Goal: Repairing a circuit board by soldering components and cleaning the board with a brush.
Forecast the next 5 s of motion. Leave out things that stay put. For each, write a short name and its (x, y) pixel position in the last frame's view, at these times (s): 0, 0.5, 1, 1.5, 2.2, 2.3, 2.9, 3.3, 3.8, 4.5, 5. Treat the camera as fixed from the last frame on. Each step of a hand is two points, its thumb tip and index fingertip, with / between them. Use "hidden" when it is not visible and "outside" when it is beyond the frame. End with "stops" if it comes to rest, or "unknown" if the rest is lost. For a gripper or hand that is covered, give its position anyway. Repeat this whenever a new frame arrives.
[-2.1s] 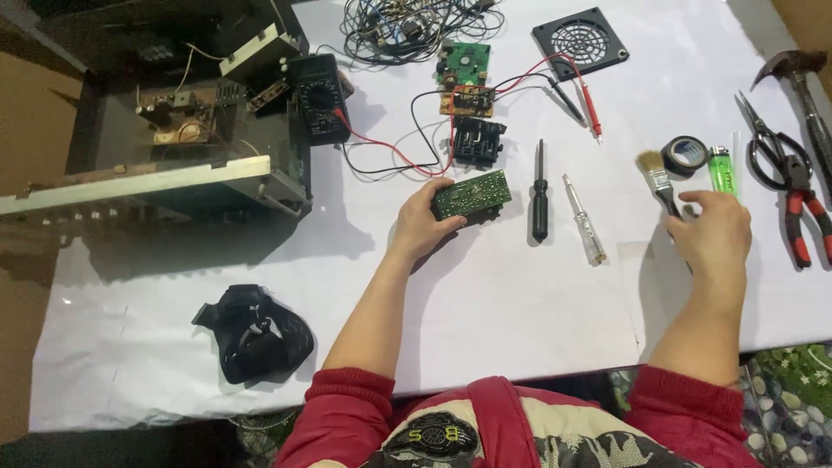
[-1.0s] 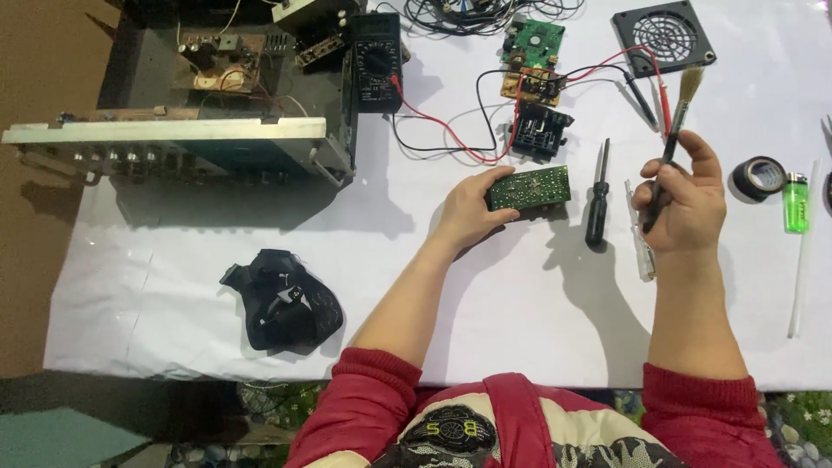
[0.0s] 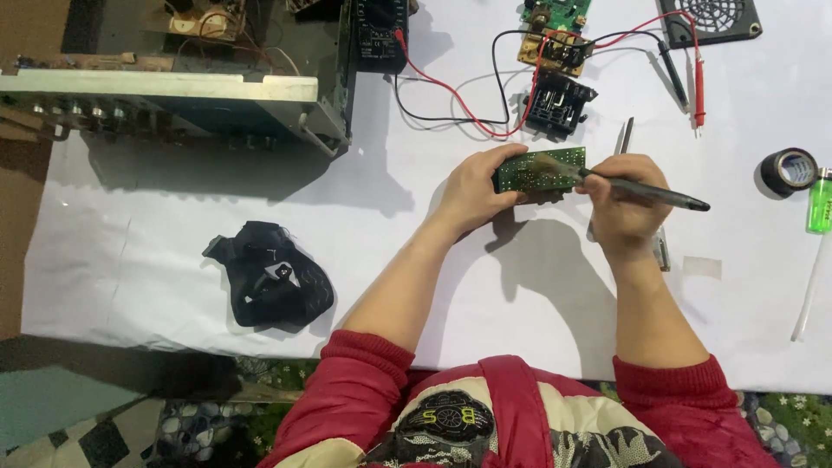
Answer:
paintbrush with dark handle: (619, 185) (626, 180) (666, 165) (637, 169) (642, 170) (633, 174) (659, 157) (670, 156) (663, 158) (705, 140) (721, 145)
left hand: (522, 196)/(523, 148) (524, 198)/(522, 150) (519, 195)/(522, 151) (523, 197)/(514, 135) (526, 199)/(511, 135) (528, 200)/(514, 140) (524, 197)/(520, 145) stops
right hand: (585, 172)/(599, 171) (594, 162)/(606, 171) (657, 146)/(667, 156) (613, 154)/(622, 160) (611, 163)/(624, 166) (616, 169)/(628, 167) (643, 154)/(650, 151) (660, 148)/(671, 149) (652, 150)/(663, 152) (705, 139)/(707, 131) (729, 134)/(739, 136)

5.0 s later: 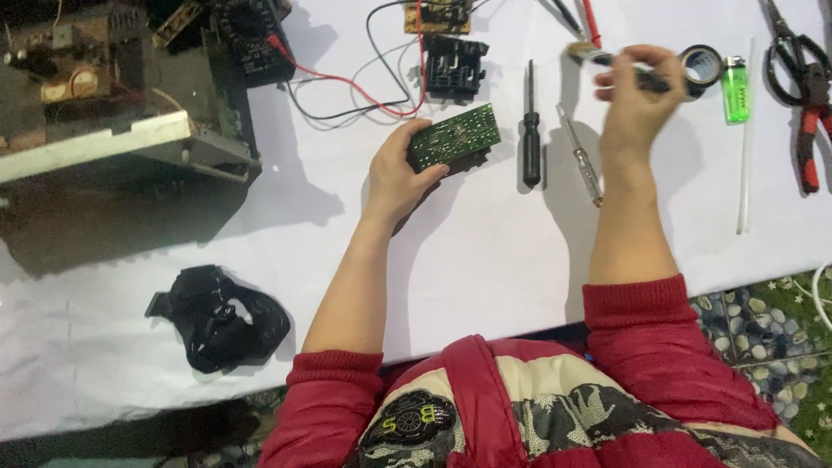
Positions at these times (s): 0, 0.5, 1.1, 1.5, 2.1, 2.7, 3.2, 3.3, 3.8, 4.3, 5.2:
paintbrush with dark handle: (621, 68) (656, 68) (679, 69) (664, 69) (653, 108) stops
rectangular green circuit board: (454, 138) (451, 139) (452, 140) (451, 140) (451, 146) (446, 142) (443, 139) (443, 133) (457, 100) (449, 97) (468, 83)
green lighter: (736, 90) (736, 90) (736, 90) (736, 90) (736, 90) (756, 88) (648, 58) (584, 78) (524, 83) (500, 94) (480, 91)
translucent white glue stick: (746, 138) (746, 138) (746, 138) (746, 138) hidden hidden (636, 115) (584, 121) (518, 112) (497, 127) (469, 157)
left hand: (443, 170)/(427, 126) (443, 170)/(429, 125) (443, 170)/(429, 126) (443, 170)/(428, 127) (444, 172)/(429, 130) (442, 168)/(427, 124) (440, 165)/(428, 118) (441, 157)/(425, 113) (445, 124)/(438, 79) (440, 114)/(432, 93) (460, 121)/(470, 101)
right hand: (621, 55)/(629, 55) (705, 73)/(745, 60) (747, 74)/(767, 63) (717, 85)/(733, 72) (743, 94)/(755, 76) (741, 87)/(787, 69) (624, 94)/(647, 35) (573, 95)/(579, 49) (517, 92)/(515, 58) (493, 111)/(491, 83) (465, 127)/(472, 88)

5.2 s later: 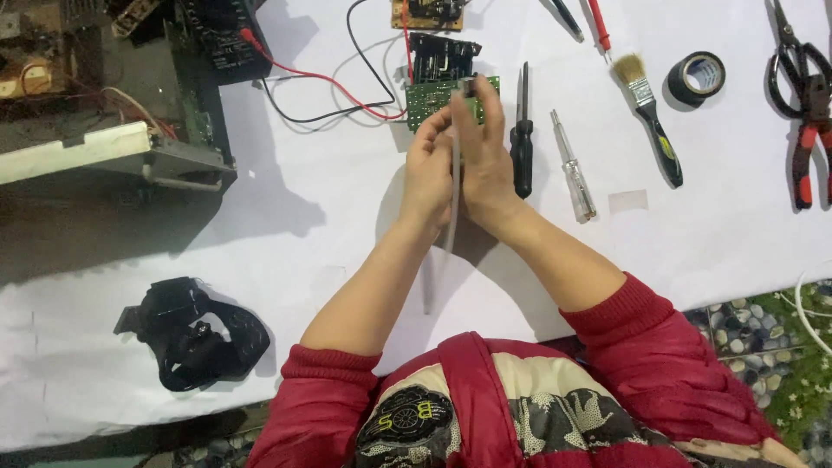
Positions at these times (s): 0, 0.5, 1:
green lighter: (468, 104) (426, 112) (436, 119)
translucent white glue stick: (456, 169) (478, 180) (628, 78)
left hand: (448, 129)/(458, 107) (421, 119)/(401, 82) (448, 128)/(436, 96)
right hand: (453, 135)/(460, 98) (454, 168)/(444, 104) (545, 77)/(537, 82)

